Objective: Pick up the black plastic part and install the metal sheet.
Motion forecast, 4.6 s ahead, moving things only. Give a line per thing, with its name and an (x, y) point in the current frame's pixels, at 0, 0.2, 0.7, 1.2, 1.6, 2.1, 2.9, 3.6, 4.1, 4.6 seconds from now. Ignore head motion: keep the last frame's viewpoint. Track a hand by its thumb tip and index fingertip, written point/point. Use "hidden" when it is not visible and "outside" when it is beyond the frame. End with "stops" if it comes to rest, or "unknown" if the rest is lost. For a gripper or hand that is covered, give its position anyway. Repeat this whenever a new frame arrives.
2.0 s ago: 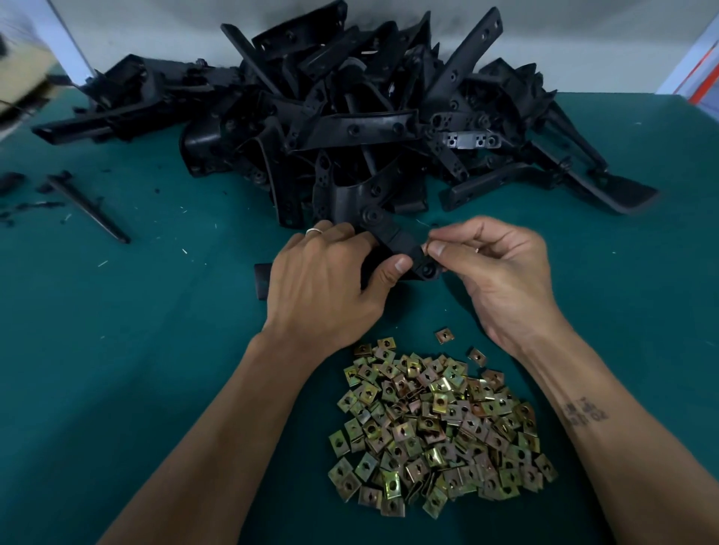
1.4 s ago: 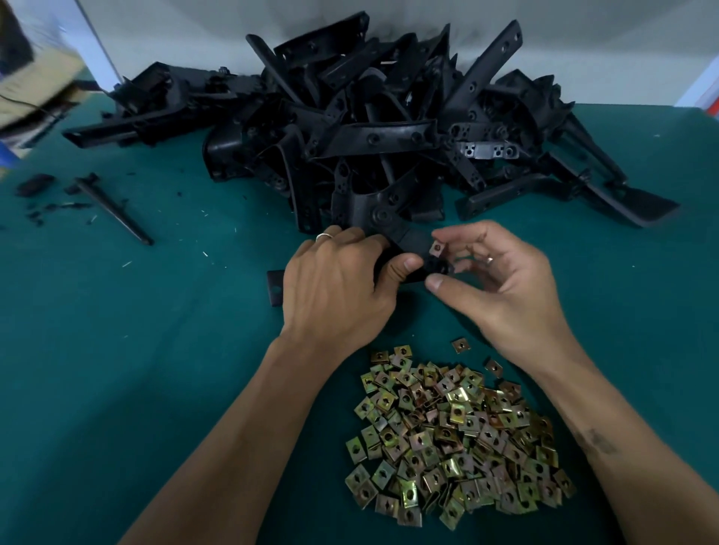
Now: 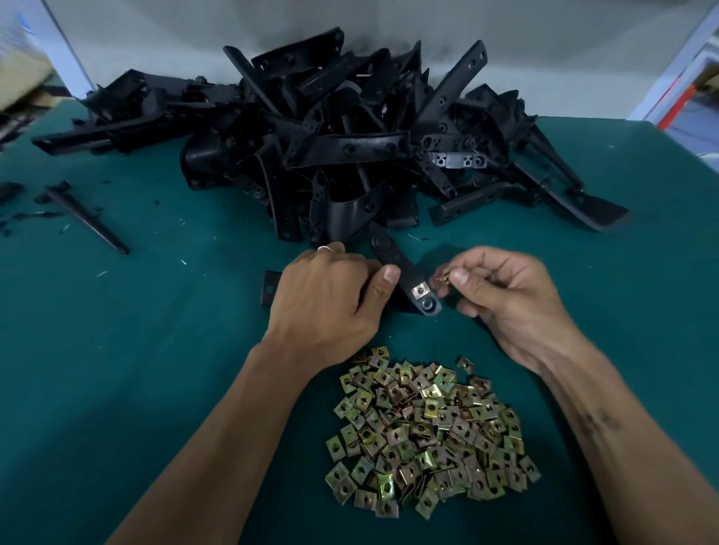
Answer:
black plastic bracket: (402, 273) (406, 278) (411, 281) (411, 281) (412, 284) (407, 284) (406, 280) outside outside hidden
brass metal clip: (420, 290) (424, 298) (426, 299) (427, 299) (428, 302) (424, 300) (422, 290) outside hidden hidden
brass metal clip: (444, 276) (423, 262) (418, 256) (414, 258) (413, 262) (407, 265) (399, 257) outside hidden hidden
left hand: (392, 258)/(359, 297) (398, 262)/(362, 298) (398, 267)/(365, 298) (399, 265)/(368, 292) (405, 272)/(380, 288) (401, 272)/(374, 289) (397, 263)/(366, 296) outside outside outside
right hand: (452, 277)/(445, 276) (432, 260)/(431, 257) (415, 263)/(434, 259) (412, 259)/(432, 260) (414, 264)/(433, 265) (429, 267)/(426, 280) (460, 376)/(458, 366) (645, 472)/(648, 456) outside outside

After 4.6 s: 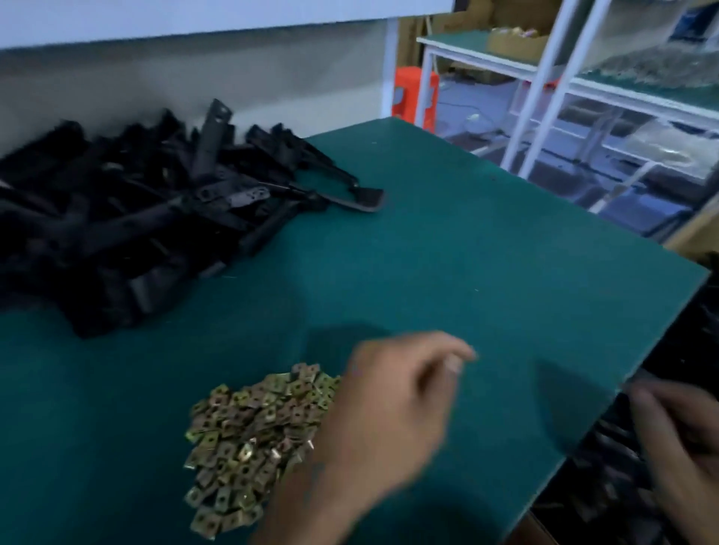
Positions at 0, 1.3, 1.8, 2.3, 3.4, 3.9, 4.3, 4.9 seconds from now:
black plastic bracket: (343, 200) (202, 364) (205, 258) (184, 323) (200, 308) stops
brass metal clip: hidden hidden hidden hidden (211, 295) (226, 288) (214, 300) (208, 308)
left hand: (455, 362)/(475, 360) (174, 347)/(205, 300) (179, 288)/(196, 290) (155, 313)/(145, 360) (178, 313)/(170, 345) (183, 313)/(173, 346) (187, 315)/(177, 345) (190, 315)/(177, 338)
right hand: (635, 394)/(613, 393) (230, 321)/(140, 289) (185, 267)/(184, 258) (288, 363)/(273, 338) (215, 305)/(207, 292) (227, 290)/(223, 284) (219, 302)/(204, 293) (211, 306)/(201, 296)

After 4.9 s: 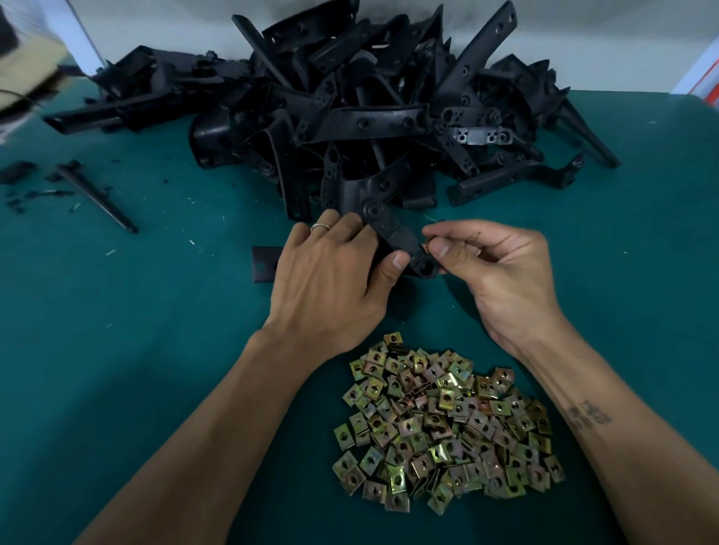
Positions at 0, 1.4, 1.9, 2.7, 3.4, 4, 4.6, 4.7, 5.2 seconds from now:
black plastic bracket: (395, 238) (387, 233) (385, 229) (360, 212) (418, 264) (421, 265) (418, 267) (418, 269) (406, 265)
brass metal clip: (427, 246) (411, 250) (410, 243) (385, 223) (436, 288) (438, 288) (436, 288) (436, 287) (425, 284)
brass metal clip: hidden hidden hidden (394, 341) (438, 239) (430, 239) (419, 245) (417, 248) (403, 249)
left hand: (404, 245)/(367, 259) (393, 236)/(368, 250) (382, 234)/(358, 257) (362, 217)/(341, 251) (411, 251)/(374, 280) (413, 254)/(377, 283) (410, 253)/(376, 280) (411, 255)/(376, 278) (399, 257)/(373, 281)
right hand: (430, 245)/(427, 229) (396, 274)/(407, 243) (409, 259)/(420, 246) (393, 340)/(388, 338) (447, 251)/(449, 232) (438, 240)/(436, 223) (420, 245)/(430, 239) (422, 236)/(428, 241) (431, 256)/(410, 269)

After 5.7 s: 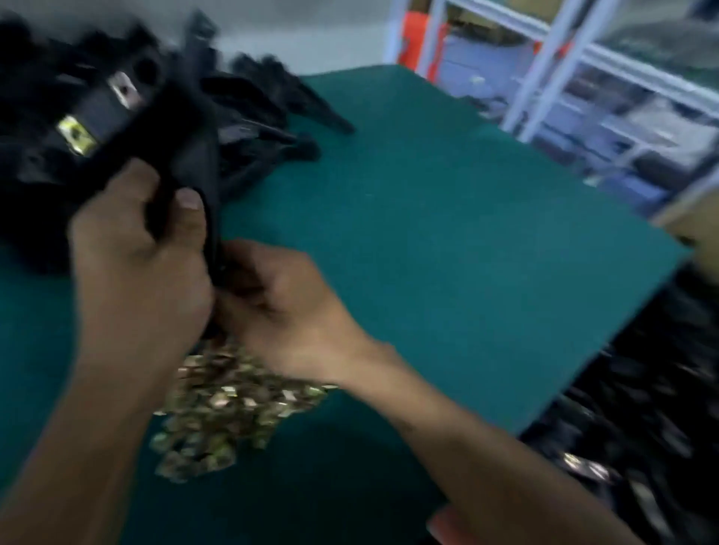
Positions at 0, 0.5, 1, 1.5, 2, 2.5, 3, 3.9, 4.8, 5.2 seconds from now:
black plastic bracket: (185, 152) (670, 445) hidden hidden hidden hidden hidden hidden hidden hidden
black plastic bracket: (264, 161) (264, 161) (264, 161) (264, 161) (268, 161) (203, 233) (148, 258) (146, 252) (161, 255) (158, 252)
brass metal clip: hidden hidden hidden hidden hidden hidden hidden (244, 308) (180, 252) (178, 251)
left hand: (175, 185)/(178, 207) (621, 509)/(635, 478) (541, 469)/(526, 411) (216, 255)/(242, 249) (131, 274)/(153, 270) (187, 249)/(140, 205) (129, 246)/(125, 297) (129, 250)/(130, 294) (140, 254)/(136, 290) (138, 253)/(135, 290)
right hand: (213, 282)/(214, 282) (635, 488)/(627, 497) (520, 403)/(514, 426) (517, 270)/(516, 256) (288, 146)/(292, 148) (156, 218)/(173, 204) (251, 326)/(233, 319) (247, 302)/(249, 312) (185, 254)/(178, 236) (179, 253)/(178, 241)

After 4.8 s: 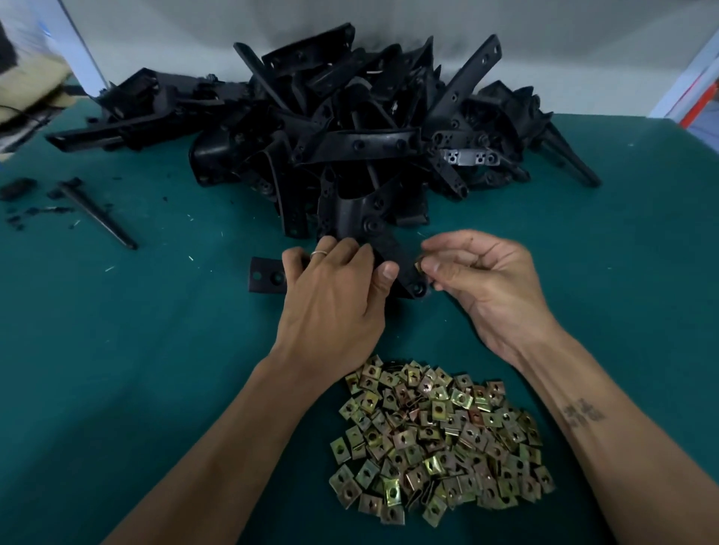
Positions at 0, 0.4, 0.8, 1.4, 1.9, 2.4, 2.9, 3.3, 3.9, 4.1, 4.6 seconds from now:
black plastic bracket: (390, 258) (389, 255) (383, 252) (383, 248) (382, 253) (382, 252) (399, 266) (413, 282) stops
brass metal clip: (419, 265) (416, 264) (412, 267) (403, 268) (401, 268) (402, 266) (417, 285) (428, 303) stops
brass metal clip: hidden hidden hidden hidden hidden (439, 362) (450, 247) (434, 245) (424, 252) stops
left hand: (384, 253)/(363, 283) (383, 252)/(362, 283) (371, 252)/(359, 280) (372, 243)/(359, 275) (370, 245)/(358, 281) (375, 249)/(358, 279) (380, 258)/(366, 293) (393, 261)/(376, 302) (397, 258)/(376, 298) (395, 258)/(378, 296) (390, 260)/(377, 292)
right hand: (425, 269)/(424, 249) (414, 265)/(423, 255) (412, 268)/(416, 254) (393, 289)/(403, 259) (427, 328)/(421, 317) (445, 367)/(442, 366) (449, 255)/(452, 244) (436, 256)/(433, 233) (426, 260)/(430, 239) (423, 257)/(426, 238) (417, 259)/(427, 249)

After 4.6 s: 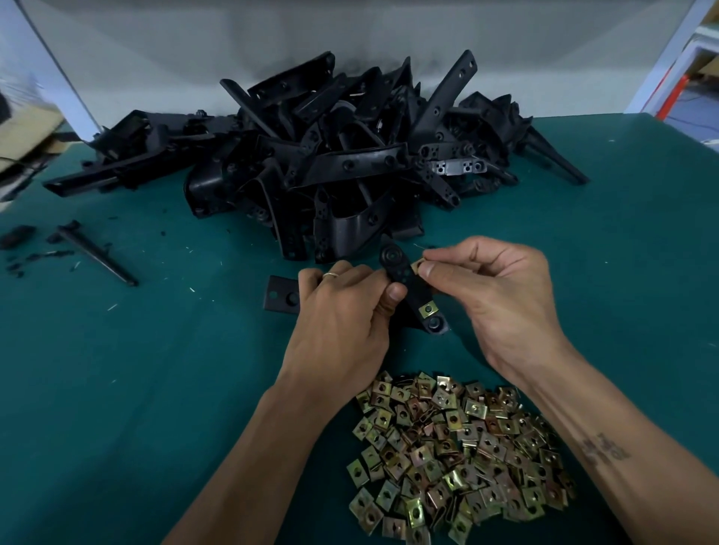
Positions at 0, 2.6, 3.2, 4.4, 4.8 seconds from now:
black plastic bracket: (438, 103) (438, 103) (446, 151) (407, 219) (394, 229)
left hand: (390, 274)/(380, 307) (336, 267)/(355, 270) (345, 267)/(365, 270) (386, 289)/(397, 274) (321, 232)/(344, 222)
right hand: (417, 270)/(425, 260) (515, 242)/(515, 223) (456, 142)/(484, 157) (471, 257)/(456, 168) (435, 236)/(435, 193)

